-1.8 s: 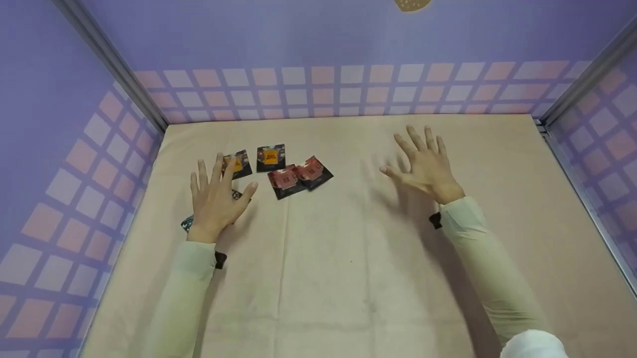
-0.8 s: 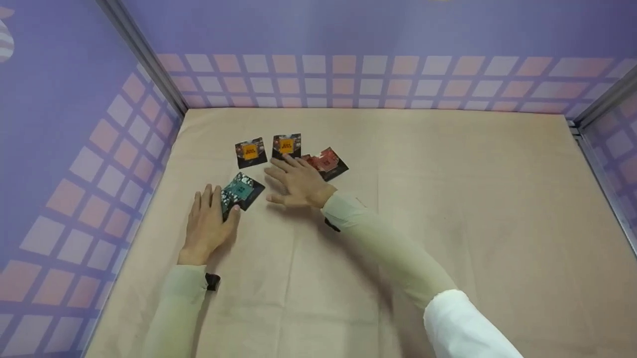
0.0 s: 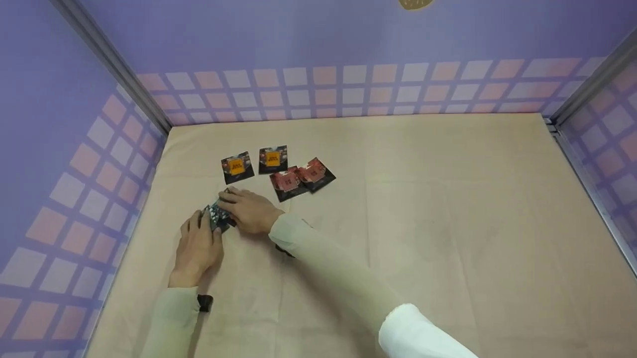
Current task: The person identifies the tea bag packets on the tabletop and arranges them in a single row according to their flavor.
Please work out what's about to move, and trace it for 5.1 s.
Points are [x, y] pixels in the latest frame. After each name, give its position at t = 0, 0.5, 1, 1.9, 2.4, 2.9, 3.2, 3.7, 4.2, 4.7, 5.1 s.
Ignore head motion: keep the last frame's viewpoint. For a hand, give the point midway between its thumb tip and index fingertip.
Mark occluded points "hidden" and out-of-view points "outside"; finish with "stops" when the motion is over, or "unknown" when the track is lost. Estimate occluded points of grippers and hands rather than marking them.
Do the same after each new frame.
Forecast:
teal tea bag packet: [232, 205] [231, 205] [235, 206] [262, 215] [279, 222] [305, 226] [324, 229] [355, 226] [385, 226] [416, 225] [441, 226]
right hand: [221, 205] [221, 209] [228, 211] [254, 221] [273, 229] [299, 232] [318, 234] [348, 230] [376, 229] [408, 226] [434, 224]

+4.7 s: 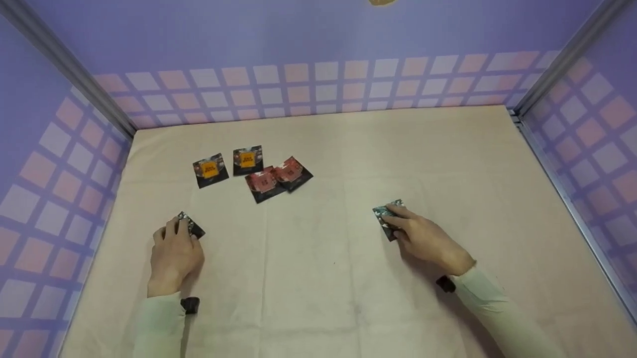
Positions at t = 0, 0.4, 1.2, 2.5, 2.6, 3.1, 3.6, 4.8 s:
teal tea bag packet: [393, 220] [417, 219] [443, 216] stops
teal tea bag packet: [184, 230] [184, 230] [196, 230] [285, 228] [295, 228] [330, 224] [355, 222] [407, 219]
left hand: [186, 223] [186, 223] [199, 222] [295, 223] [304, 223] [340, 221] [365, 220] [416, 217]
right hand: [386, 220] [411, 217] [434, 215] stops

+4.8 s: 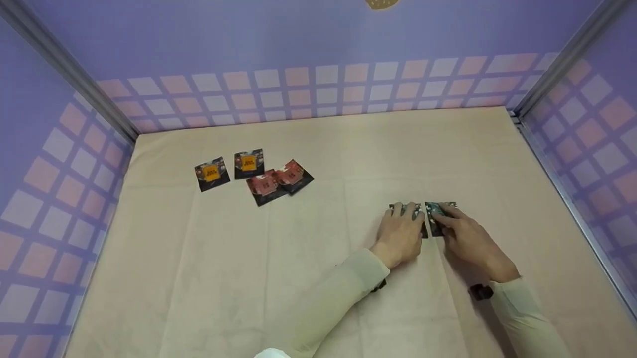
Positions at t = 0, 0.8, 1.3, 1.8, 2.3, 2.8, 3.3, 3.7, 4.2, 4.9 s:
red tea bag packet: [295, 177] [295, 177] [295, 177] [294, 177] [294, 178] [301, 181] [314, 191] [320, 200] [332, 209] [348, 218]
left hand: [417, 219] [409, 209] [352, 183] [309, 169] [300, 168] [309, 174] [322, 187] [329, 197] [341, 207] [358, 216]

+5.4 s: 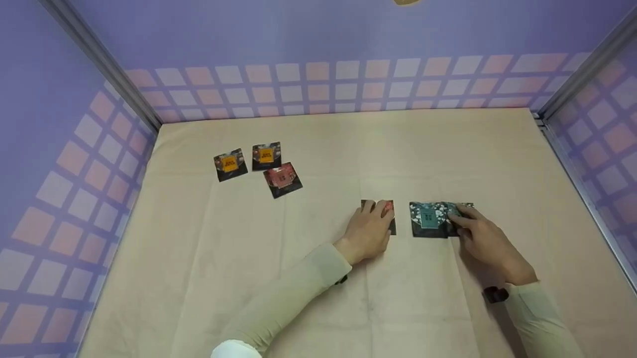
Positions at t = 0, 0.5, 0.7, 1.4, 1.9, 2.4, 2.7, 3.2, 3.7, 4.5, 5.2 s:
red tea bag packet: [378, 218] [391, 218] stops
red tea bag packet: [283, 180] [283, 180] [283, 180] [283, 180] [283, 180] [283, 180] [283, 180] [283, 180] [283, 179] [286, 182] [298, 189]
left hand: [388, 216] [401, 217] [404, 218] [402, 215] [366, 195] [332, 183] [318, 179] [297, 173] [288, 175] [293, 177] [305, 185]

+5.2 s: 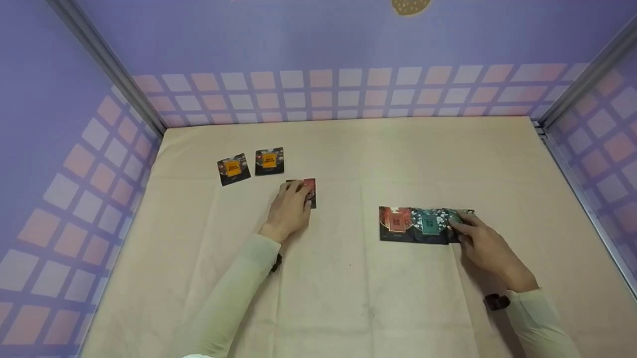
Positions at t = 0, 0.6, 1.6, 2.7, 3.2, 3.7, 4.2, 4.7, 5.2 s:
red tea bag packet: [301, 194] [313, 200] [338, 213] [358, 221] [364, 223] stops
left hand: [308, 190] [319, 198] [345, 211] [365, 219] [371, 221] [370, 220] [352, 202] [322, 186] [297, 162]

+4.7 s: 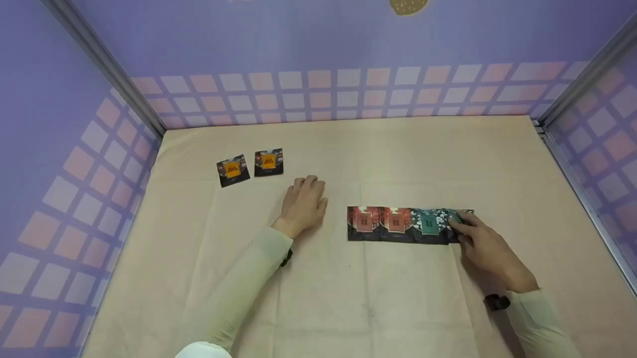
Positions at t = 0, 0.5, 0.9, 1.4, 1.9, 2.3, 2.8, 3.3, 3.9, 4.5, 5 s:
orange and black tea bag packet: [269, 162] [269, 162] [269, 162] [270, 163] [272, 165] [273, 170] [275, 178] [279, 187] [294, 200] [307, 211] [318, 217]
left hand: [322, 187] [296, 163] [276, 155] [275, 158] [278, 161] [280, 166] [282, 175] [285, 184] [300, 196] [315, 209] [326, 215]

